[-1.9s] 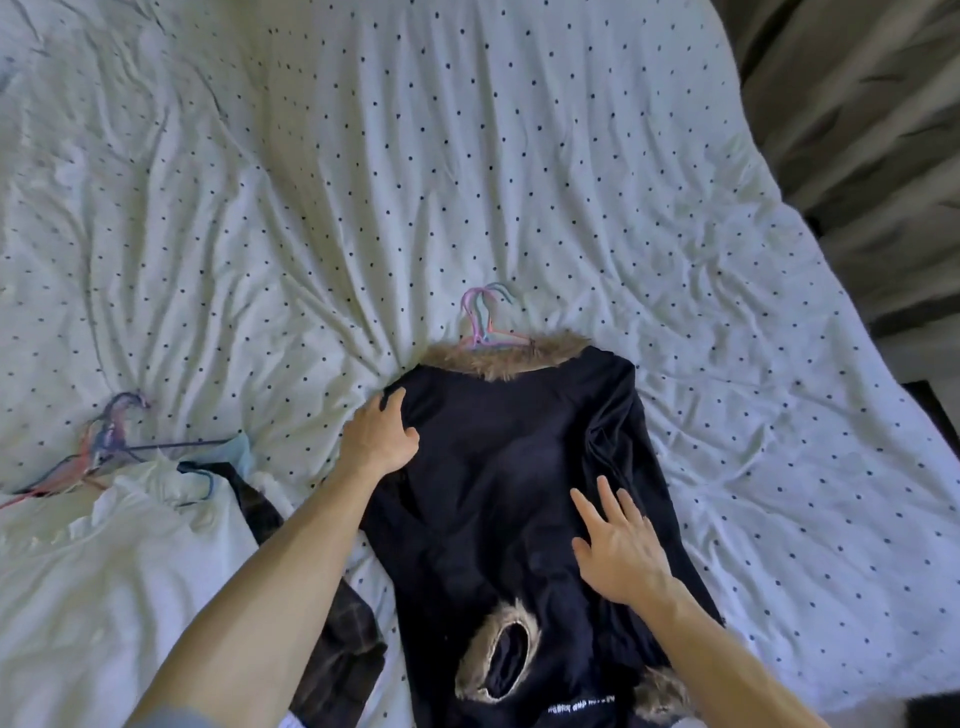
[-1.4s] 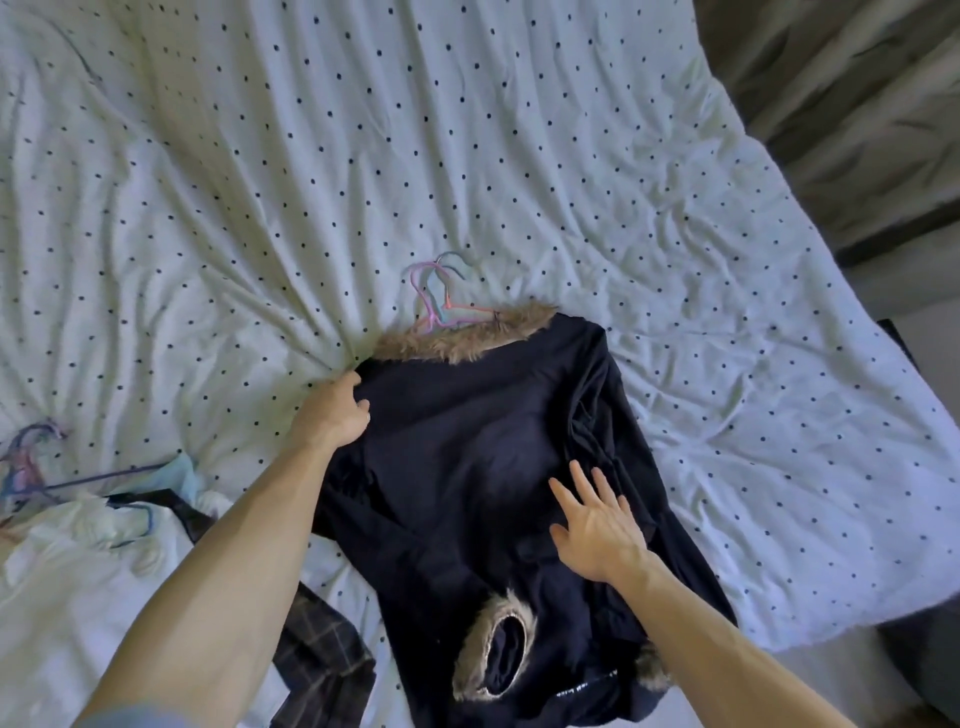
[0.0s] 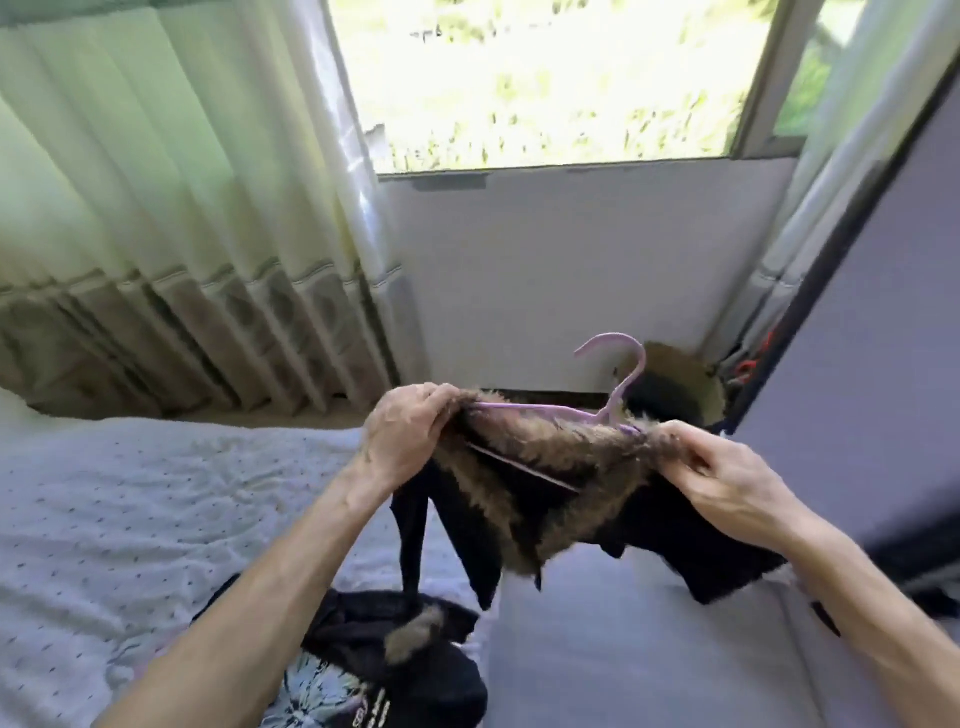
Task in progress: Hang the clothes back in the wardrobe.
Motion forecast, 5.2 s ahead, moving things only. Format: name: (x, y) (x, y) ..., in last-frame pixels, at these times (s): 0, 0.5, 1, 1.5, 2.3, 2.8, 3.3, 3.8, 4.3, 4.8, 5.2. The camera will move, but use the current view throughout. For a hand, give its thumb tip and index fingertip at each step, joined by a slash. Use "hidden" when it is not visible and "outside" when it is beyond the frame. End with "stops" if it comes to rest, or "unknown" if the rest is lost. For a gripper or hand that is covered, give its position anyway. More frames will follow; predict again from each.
black fur-trimmed top on pink hanger: (547, 503) (817, 504) (895, 612) outside outside outside outside outside outside outside hidden
left hand: (452, 399)/(460, 397) (866, 426)/(826, 427) outside outside outside outside outside outside outside (633, 449)/(641, 404) (334, 530)/(321, 488)
right hand: (654, 457)/(634, 448) outside outside outside outside outside outside outside outside (819, 480)/(811, 447) (466, 452)/(455, 420)

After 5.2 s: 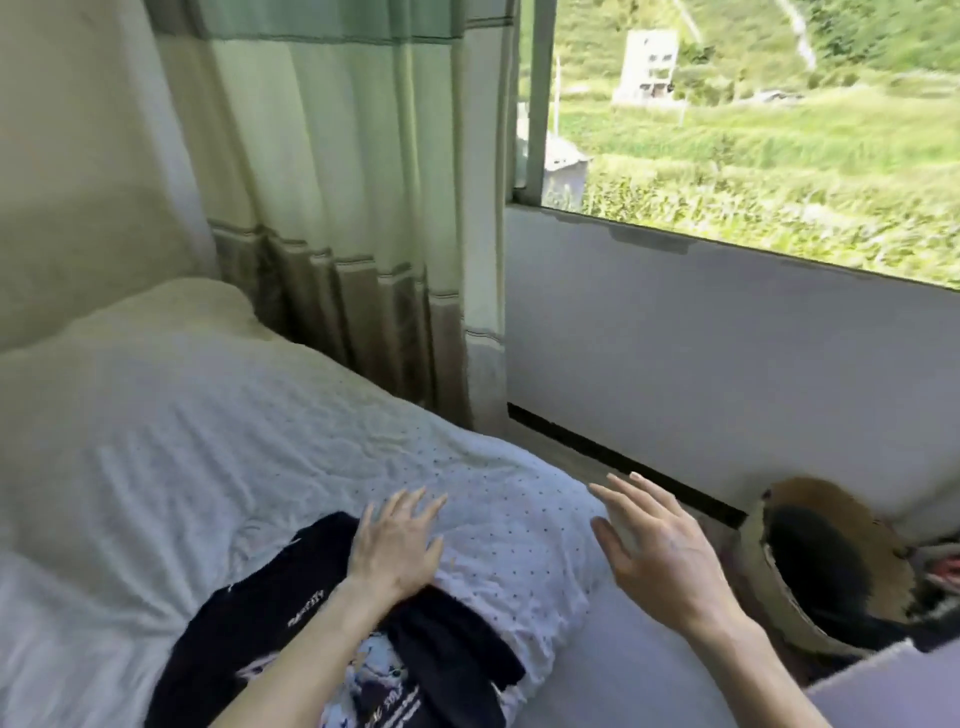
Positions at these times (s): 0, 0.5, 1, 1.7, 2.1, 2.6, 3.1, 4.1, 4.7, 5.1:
black butterfly T-shirt on blue hanger: (338, 645) (338, 645) (338, 645) (338, 645) (326, 669) (318, 676) (398, 657) outside outside outside
left hand: (440, 530)/(442, 486) (274, 628)/(260, 585) outside/(253, 700) (218, 639)/(202, 621) (207, 626)/(202, 631) (264, 632)/(267, 626) (397, 527)/(399, 502) outside outside outside
right hand: (594, 522)/(591, 484) (421, 530)/(404, 500) (389, 611)/(373, 601) (331, 608)/(325, 591) (331, 613)/(332, 593) (266, 582)/(280, 594) (447, 543)/(464, 552) outside outside outside

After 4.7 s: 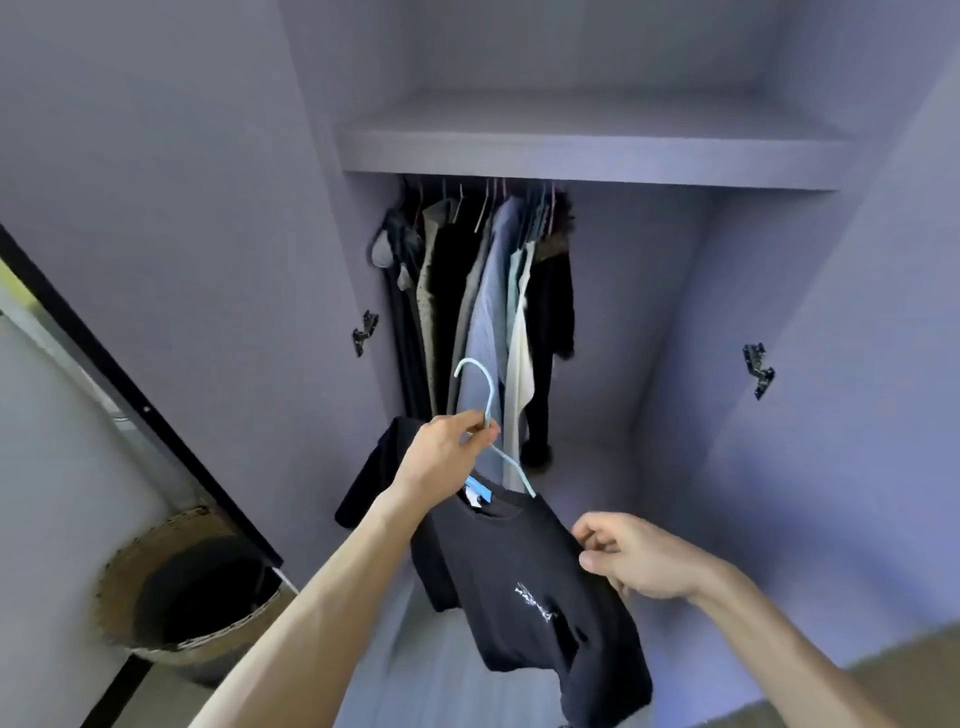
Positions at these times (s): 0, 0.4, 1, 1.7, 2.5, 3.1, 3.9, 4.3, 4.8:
black butterfly T-shirt on blue hanger: (518, 585) (581, 645) (595, 427) (575, 331) (573, 319) stops
left hand: (491, 425)/(489, 442) (531, 441)/(537, 402) (521, 215)/(515, 155) (538, 164)/(526, 119) (422, 371)/(412, 327) outside unknown
right hand: (584, 556)/(576, 556) (608, 569)/(600, 572) (614, 351)/(609, 351) (582, 267)/(579, 270) (527, 325)/(512, 310) outside unknown

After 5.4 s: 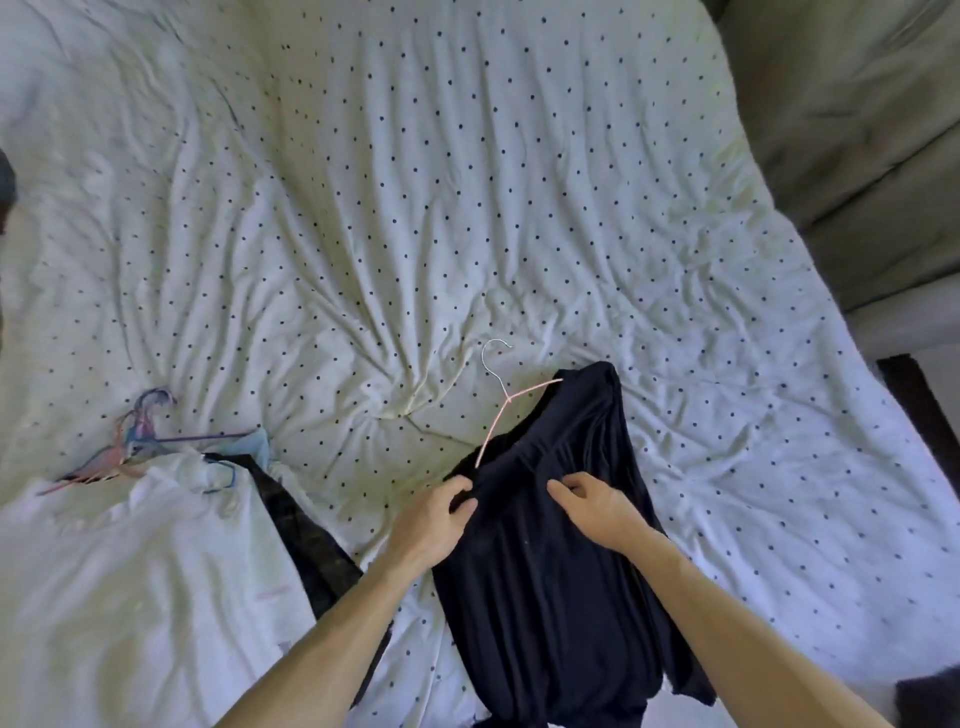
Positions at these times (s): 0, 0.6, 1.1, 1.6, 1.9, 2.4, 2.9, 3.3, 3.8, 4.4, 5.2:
plain black long-sleeved top on hanger: (547, 570) outside outside outside outside outside outside hidden hidden hidden hidden
left hand: (472, 496)/(470, 483) outside/(709, 701) unknown
right hand: (548, 480)/(561, 483) outside outside unknown

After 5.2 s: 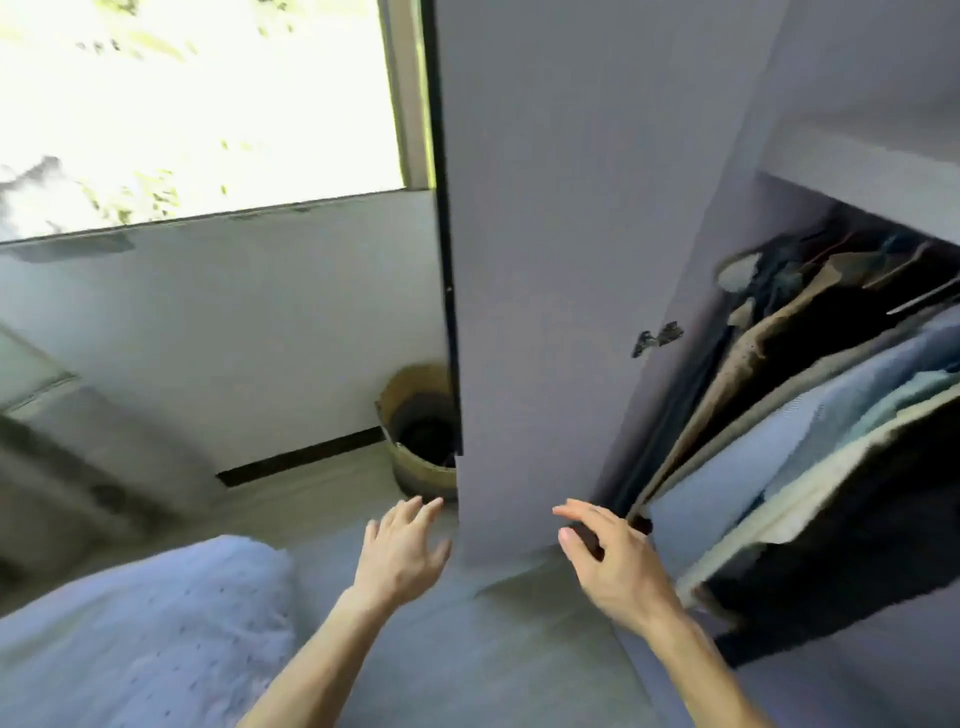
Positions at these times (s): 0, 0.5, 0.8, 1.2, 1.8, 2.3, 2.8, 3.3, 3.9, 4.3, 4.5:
white ruffled dress on red hanger: hidden hidden hidden hidden hidden hidden hidden hidden outside (305, 716) (380, 621)
left hand: (449, 537)/(439, 493) outside outside unknown
right hand: (563, 531)/(551, 510) outside outside outside unknown

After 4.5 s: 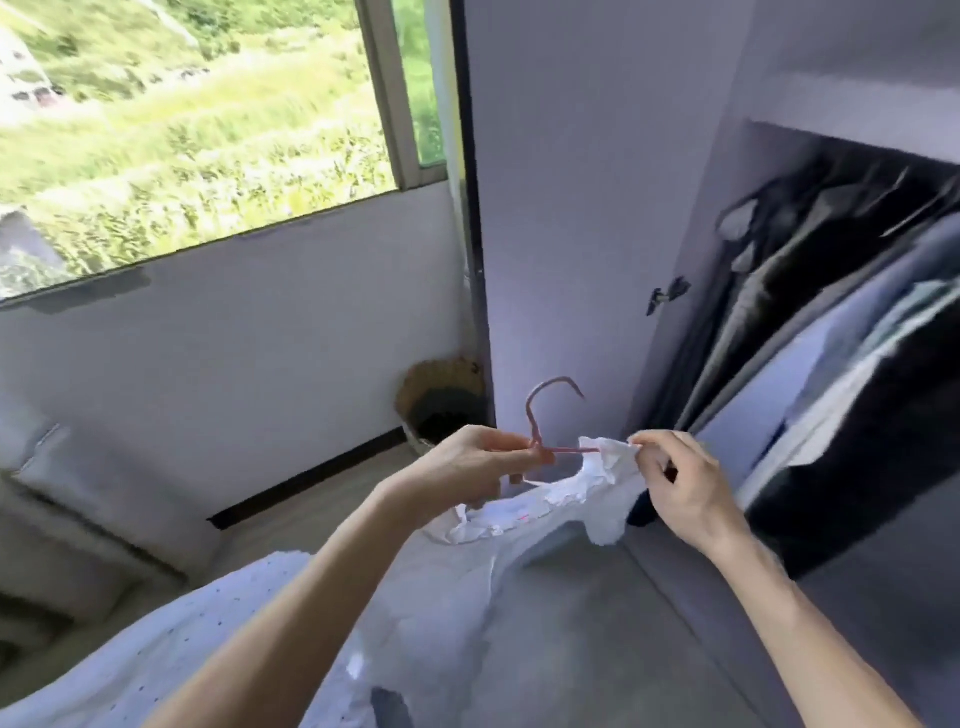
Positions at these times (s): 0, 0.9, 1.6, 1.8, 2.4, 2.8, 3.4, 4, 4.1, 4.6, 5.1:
white ruffled dress on red hanger: (473, 578) (685, 672) (883, 659) outside outside outside outside hidden hidden hidden hidden
left hand: (540, 449)/(551, 463) (871, 560)/(876, 574) outside outside outside outside (757, 365)/(758, 319) outside outside outside unknown
right hand: (642, 454)/(630, 445) (706, 650)/(721, 662) outside outside outside outside (925, 388)/(931, 361) (336, 659)/(322, 626) outside outside outside

